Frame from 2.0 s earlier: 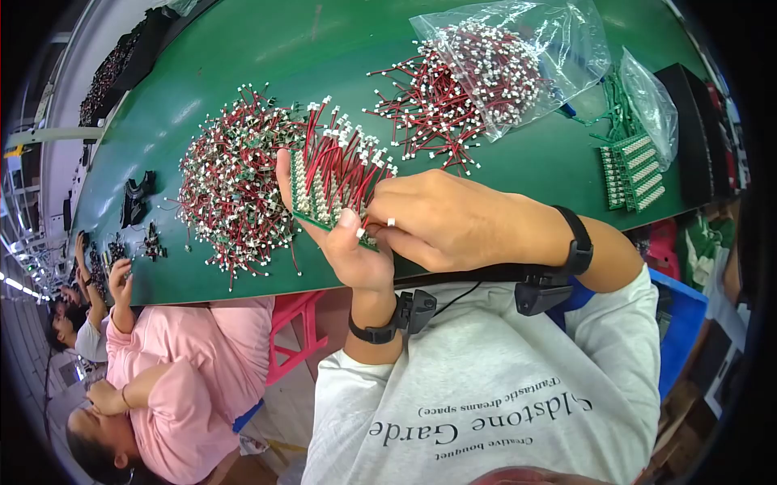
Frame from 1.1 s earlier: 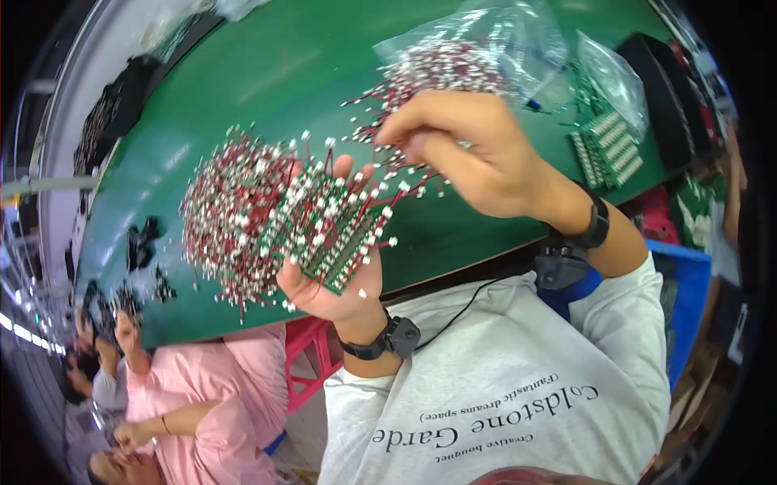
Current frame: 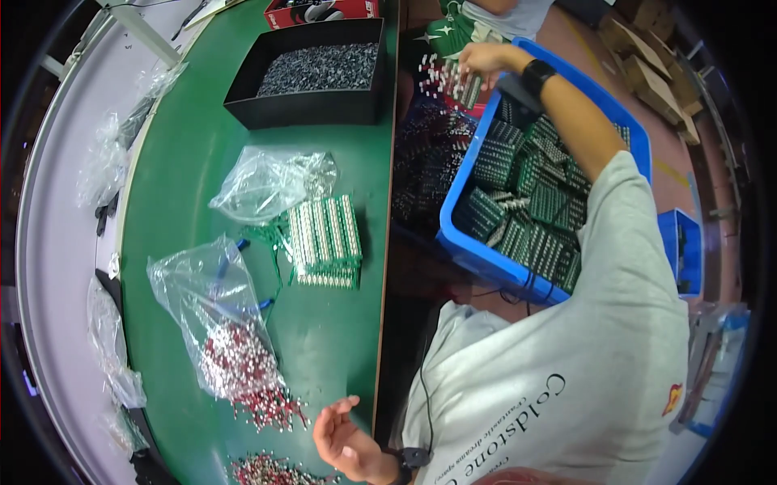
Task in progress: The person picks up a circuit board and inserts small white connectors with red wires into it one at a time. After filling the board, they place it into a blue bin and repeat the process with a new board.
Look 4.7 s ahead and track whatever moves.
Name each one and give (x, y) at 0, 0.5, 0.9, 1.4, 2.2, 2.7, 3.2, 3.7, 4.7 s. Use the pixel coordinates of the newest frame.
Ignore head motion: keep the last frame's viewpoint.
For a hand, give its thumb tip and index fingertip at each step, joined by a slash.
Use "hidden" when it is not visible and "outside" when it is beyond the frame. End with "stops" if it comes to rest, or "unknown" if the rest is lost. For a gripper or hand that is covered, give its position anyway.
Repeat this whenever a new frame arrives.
green circuit board full of red wires: (461, 82) (454, 134) hidden hidden hidden hidden hidden hidden hidden
green circuit board with white sockets: (324, 233) (324, 233) (324, 233) (314, 239) outside outside (312, 471) stops
red wire with white connectors: hidden hidden hidden hidden (250, 426) (250, 440) (280, 451) (281, 450) hidden
left hand: (348, 453)/(323, 408) (344, 430)/(314, 384) (346, 411)/(322, 379) (351, 456)/(325, 432) outside/(288, 481) outside/(283, 483) (314, 484)/(279, 454) (322, 472)/(279, 458) (327, 461)/(277, 467)
right hand: (462, 69)/(462, 71) (455, 112)/(457, 111) (406, 83)/(402, 88) (341, 252)/(288, 202) (259, 431)/(250, 429) (254, 440)/(245, 441) (286, 459)/(279, 457) (283, 458)/(278, 454) (280, 451)/(274, 457)

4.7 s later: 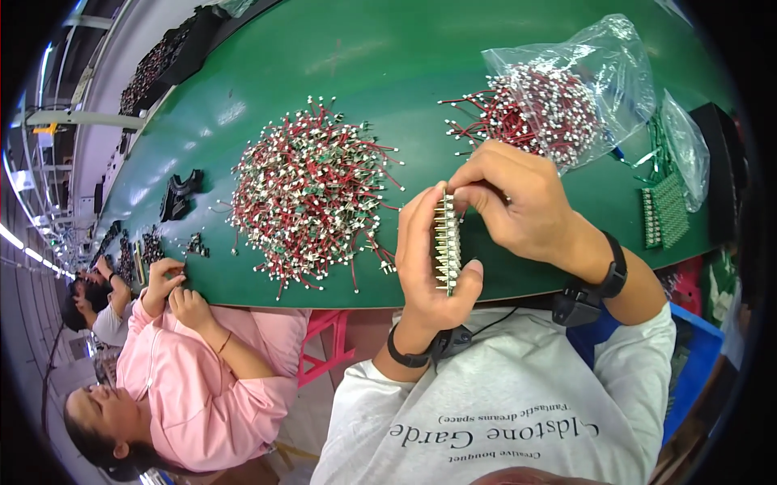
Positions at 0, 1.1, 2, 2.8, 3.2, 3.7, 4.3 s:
green circuit board with white sockets: (447, 241) (407, 228) (441, 224) (440, 226) (417, 224) (410, 224) (430, 228)
red wire with white connectors: hidden (411, 157) (442, 154) (444, 156) (419, 150) (404, 151) (436, 153)
red wire with white connectors: hidden (464, 169) hidden hidden (433, 168) (417, 166) (447, 171)
left hand: (470, 260)/(436, 187) (408, 231)/(380, 171) (460, 241)/(421, 169) (459, 247)/(425, 176) (426, 233)/(394, 168) (410, 233)/(385, 175) (445, 240)/(404, 172)
right hand: (466, 187)/(461, 182) (468, 168)/(460, 161) (454, 190)/(459, 186) (456, 188)/(459, 183) (479, 141)/(451, 101) (446, 185)/(450, 180) (448, 196)/(447, 188)

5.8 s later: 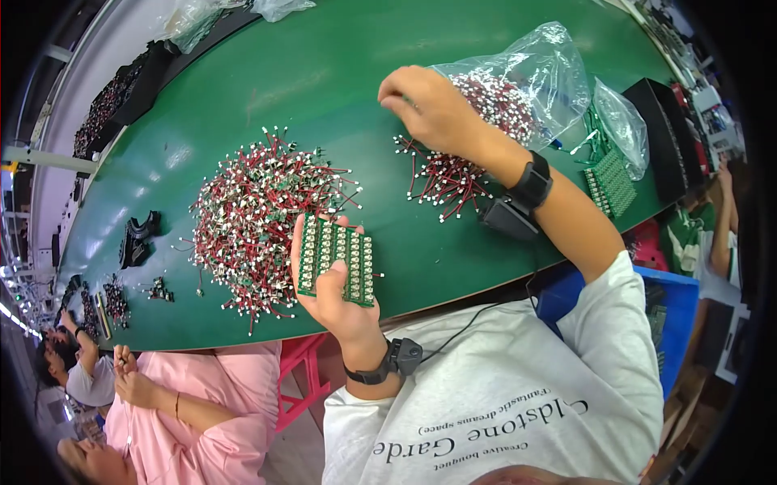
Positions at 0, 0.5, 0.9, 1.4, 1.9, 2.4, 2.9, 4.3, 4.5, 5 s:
green circuit board with white sockets: (336, 258) (340, 243) (370, 242) (381, 242) (381, 242) (369, 248) (337, 254) (383, 244) (390, 245) (390, 247)
red wire with white connectors: hidden hidden (355, 163) (378, 166) (386, 169) hidden hidden (374, 164) (386, 165) hidden
red wire with white connectors: hidden hidden (381, 178) (393, 180) hidden hidden hidden (393, 178) (400, 181) hidden
red wire with white connectors: hidden (409, 183) (393, 204) (391, 197) (397, 197) (381, 200) (364, 204) (408, 185) (410, 187) hidden
red wire with white connectors: hidden hidden hidden hidden hidden hidden (397, 113) (400, 207) (406, 206) (412, 212)
left hand: (342, 263)/(308, 215) (341, 249)/(313, 200) (377, 250)/(325, 195) (394, 253)/(341, 194) (398, 252)/(347, 197) (377, 262)/(327, 206) (336, 264)/(302, 211) (399, 253)/(334, 196) (407, 254)/(342, 197) (407, 258)/(336, 200)
right hand: (391, 110)/(392, 103) (406, 185)/(400, 178) (399, 207)/(394, 201) (398, 213)/(401, 204) (400, 218)/(389, 203) (400, 195)/(401, 185) (404, 114)/(406, 106) (408, 220)/(409, 204) (411, 219)/(412, 205) (405, 222)/(404, 209)

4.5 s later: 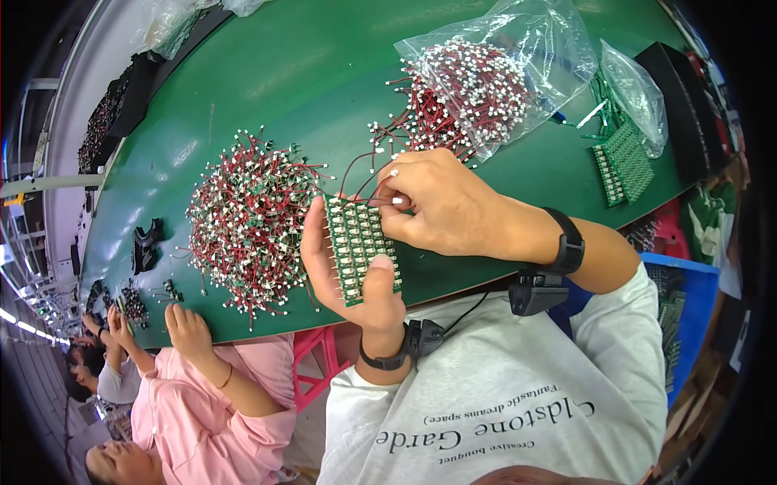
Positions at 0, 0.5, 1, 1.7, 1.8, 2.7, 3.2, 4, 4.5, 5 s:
green circuit board with white sockets: (361, 249) (361, 251) (315, 258) (317, 247) (318, 247) (311, 250) (330, 252) (339, 254) (315, 256) (287, 259)
red wire with white connectors: hidden hidden hidden (385, 153) (386, 153) (378, 206) (363, 207) (366, 211) hidden hidden
left hand: (377, 259)/(310, 200) (378, 263)/(306, 203) (314, 269)/(269, 221) (313, 258)/(283, 210) (313, 257)/(283, 209) (302, 258)/(274, 215) (331, 264)/(282, 210) (350, 270)/(289, 207) (311, 271)/(257, 217) (270, 276)/(239, 235)
right hand: (388, 216)/(389, 200) (383, 218)/(380, 205) (399, 123)/(402, 114) (396, 146)/(385, 141) (397, 147)/(386, 143) (382, 209)/(377, 202) (376, 215)/(375, 209) (385, 213)/(381, 205) (382, 199)/(376, 191) (382, 192)/(376, 192)

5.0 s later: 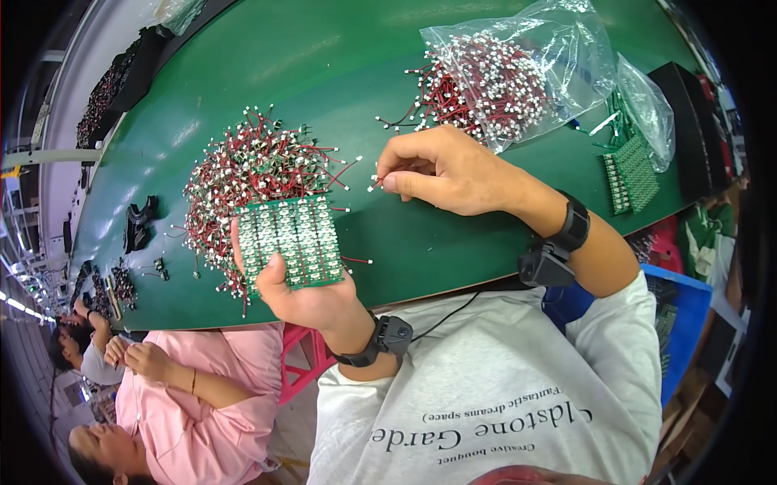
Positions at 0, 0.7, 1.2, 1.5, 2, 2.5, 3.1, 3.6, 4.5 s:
green circuit board with white sockets: (289, 244) (328, 232) (369, 228) (372, 225) (368, 224) (376, 220) (355, 228) stops
red wire with white connectors: (386, 177) (387, 195) (372, 179) (383, 175) (386, 177) (392, 174) (375, 176) hidden hidden
left hand: (271, 260)/(239, 216) (325, 241)/(272, 196) (381, 242)/(321, 184) (386, 240)/(328, 183) (388, 235)/(332, 180) (392, 239)/(339, 179) (363, 247)/(309, 182) (362, 250)/(305, 189) (373, 249)/(313, 189)
right hand: (394, 180)/(387, 179) (404, 188)/(386, 188) (381, 193)/(376, 181) (386, 193)/(386, 184) (388, 199)/(399, 192) (395, 188)/(396, 186) (378, 203)/(373, 189) (379, 202)/(375, 187) (383, 202)/(386, 195)

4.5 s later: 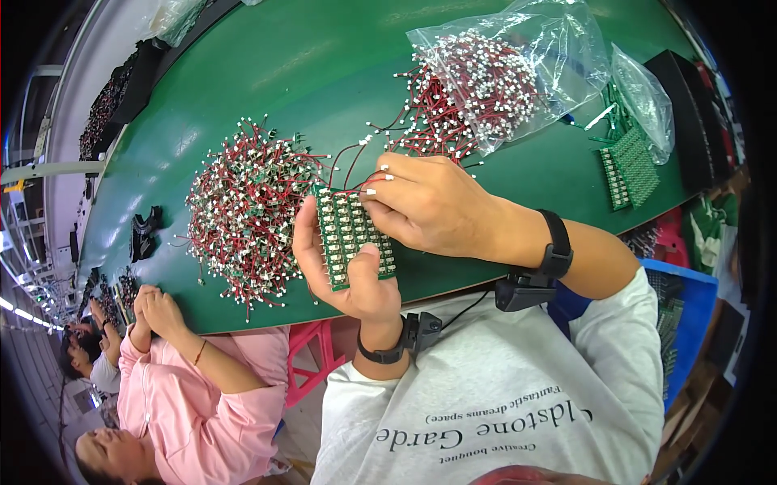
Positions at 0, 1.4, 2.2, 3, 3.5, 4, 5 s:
green circuit board with white sockets: (352, 235) (302, 244) (362, 231) (365, 232) (324, 236) (332, 229) (358, 224)
left hand: (367, 253)/(307, 197) (298, 252)/(286, 199) (389, 234)/(329, 175) (383, 251)/(339, 184) (332, 254)/(297, 202) (346, 237)/(291, 182) (376, 224)/(325, 173)
right hand: (376, 207)/(379, 200) (374, 170)/(362, 162) (374, 203)/(374, 192) (381, 187)/(353, 172) (414, 75)/(412, 68) (382, 154)/(379, 146) (380, 211)/(381, 208)

